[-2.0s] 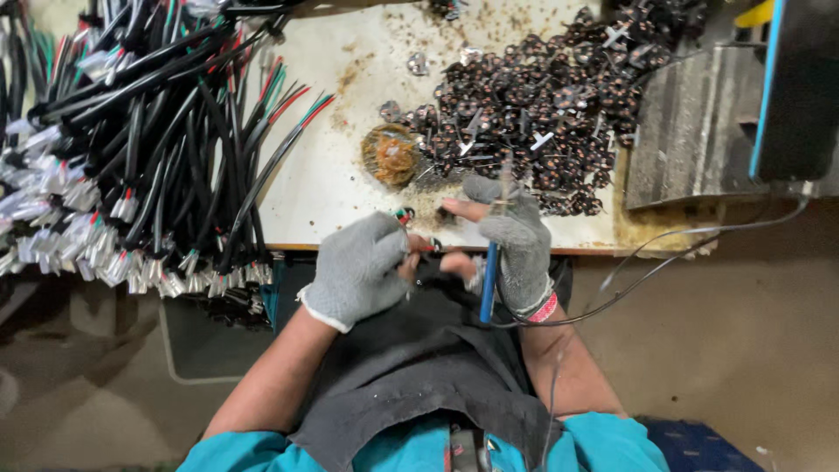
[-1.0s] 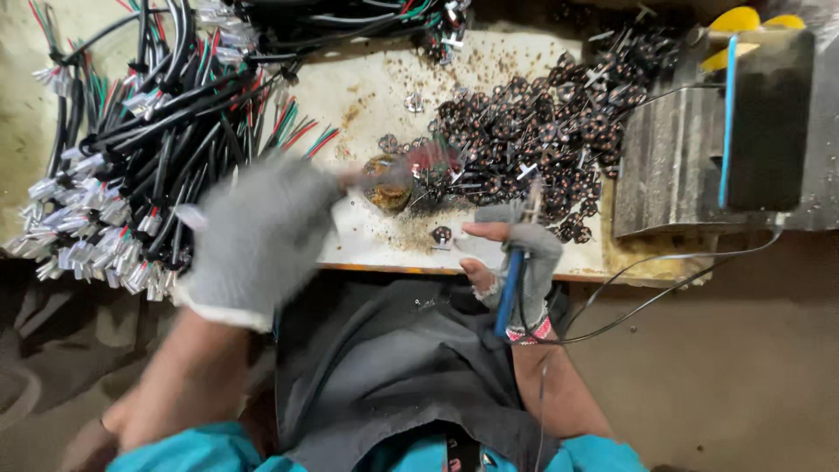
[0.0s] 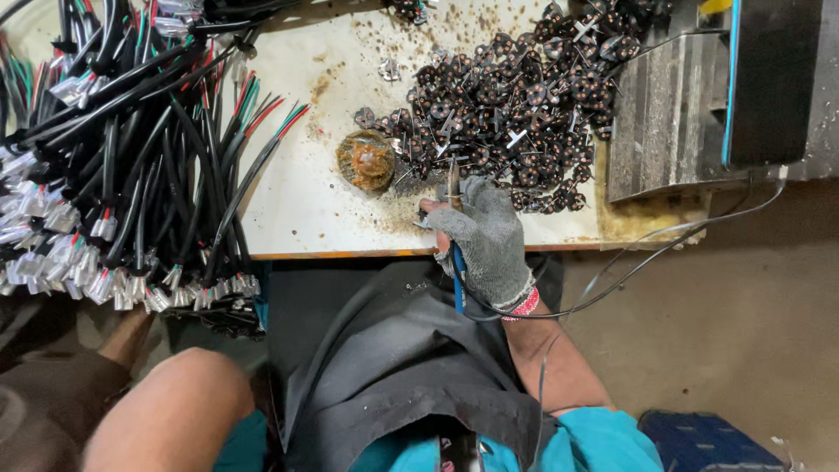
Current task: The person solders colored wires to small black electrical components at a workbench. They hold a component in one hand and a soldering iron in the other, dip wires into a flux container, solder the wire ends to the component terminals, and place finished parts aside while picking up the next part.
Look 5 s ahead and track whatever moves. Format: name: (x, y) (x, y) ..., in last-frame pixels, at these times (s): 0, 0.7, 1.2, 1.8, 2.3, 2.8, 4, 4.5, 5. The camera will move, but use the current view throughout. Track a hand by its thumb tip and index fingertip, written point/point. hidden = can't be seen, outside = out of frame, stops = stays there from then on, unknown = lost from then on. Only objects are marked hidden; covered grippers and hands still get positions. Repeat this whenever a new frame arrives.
blue-handled soldering iron: (456, 249) (461, 249) (459, 249) (494, 271) (480, 278) (490, 265) (484, 242) (461, 241) (450, 255)
black cable with colored wires: hidden hidden (200, 166) (371, 304) (388, 279) (387, 274) (310, 215) (317, 180) (350, 243)
small round black component: (425, 214) (416, 228) stops
left hand: outside/(356, 461) (355, 275)/(346, 281) (232, 204)/(219, 188) (355, 323)/(358, 307) (416, 286)/(407, 260) (410, 274)/(400, 268) (340, 206)/(326, 213) (347, 184)/(333, 184) (382, 243)/(374, 240)
right hand: (436, 229)/(427, 209) (417, 238)/(431, 223) (419, 239)/(436, 233) (421, 284)/(430, 269) (425, 267)/(422, 265) (427, 259)/(432, 252) (437, 227)/(446, 223) (419, 236)/(433, 219) (410, 245)/(421, 223)

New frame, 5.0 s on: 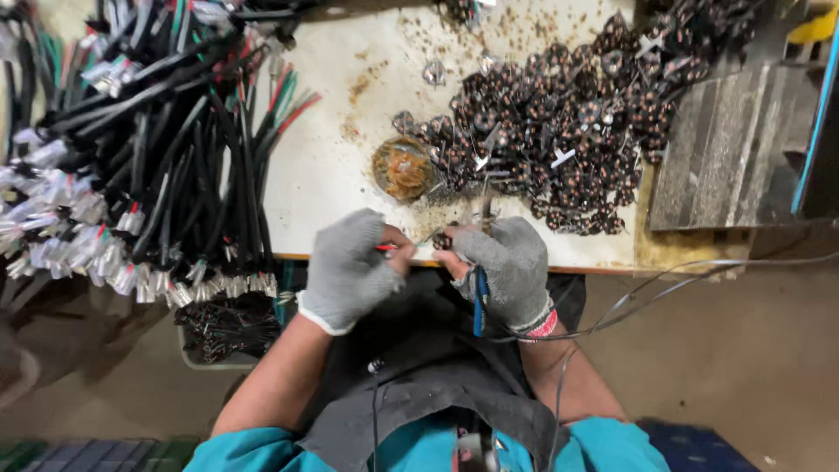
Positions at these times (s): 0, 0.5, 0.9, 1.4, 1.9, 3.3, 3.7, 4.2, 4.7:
blue-handled soldering iron: (480, 269) (501, 298) (499, 307) (493, 317) (502, 315) (509, 272) (497, 259) (512, 264) (511, 269)
black cable with colored wires: (379, 248) (413, 257) (418, 256) (420, 257) (421, 257) (422, 254) (424, 254) (412, 258) (415, 267)
small round black component: (442, 241) (442, 242) (442, 242) (442, 242) (442, 242) (442, 242) (445, 243) (448, 245) (430, 220)
left hand: (411, 250)/(404, 246) (421, 265)/(425, 253) (425, 268)/(425, 250) (430, 271)/(426, 249) (431, 265)/(424, 249) (425, 257)/(422, 247) (429, 263)/(420, 246) (428, 265)/(422, 259) (435, 277)/(428, 266)
right hand: (439, 254)/(453, 233) (471, 301)/(482, 270) (472, 301)/(471, 282) (468, 301)/(472, 303) (486, 308)/(477, 286) (479, 245)/(488, 226) (438, 269)/(444, 240) (447, 258)/(463, 257) (454, 269)/(459, 263)

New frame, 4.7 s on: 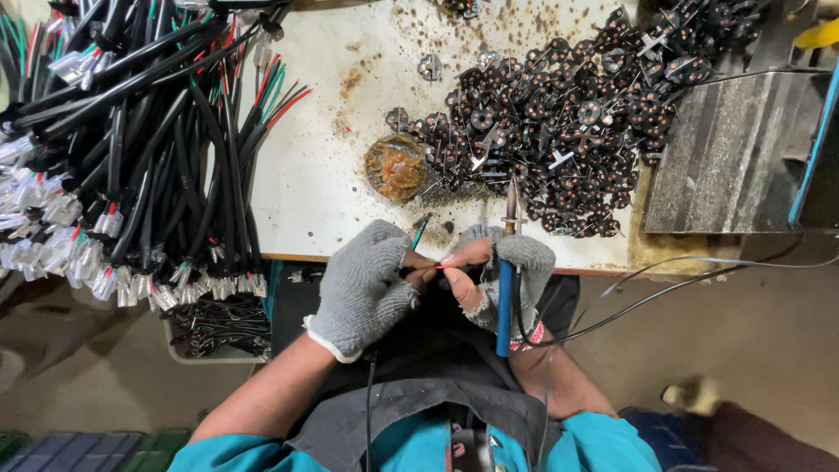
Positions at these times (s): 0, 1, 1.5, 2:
black cable with colored wires: (409, 267) (340, 182) (336, 177) (340, 172)
small round black component: (425, 220) (344, 129) stops
left hand: (430, 278)/(422, 267) (367, 190)/(355, 185) (364, 182)/(349, 181) (365, 178)/(355, 177)
right hand: (448, 269)/(453, 263) (462, 246)/(501, 241) (462, 243)/(506, 234) (458, 236)/(469, 233)

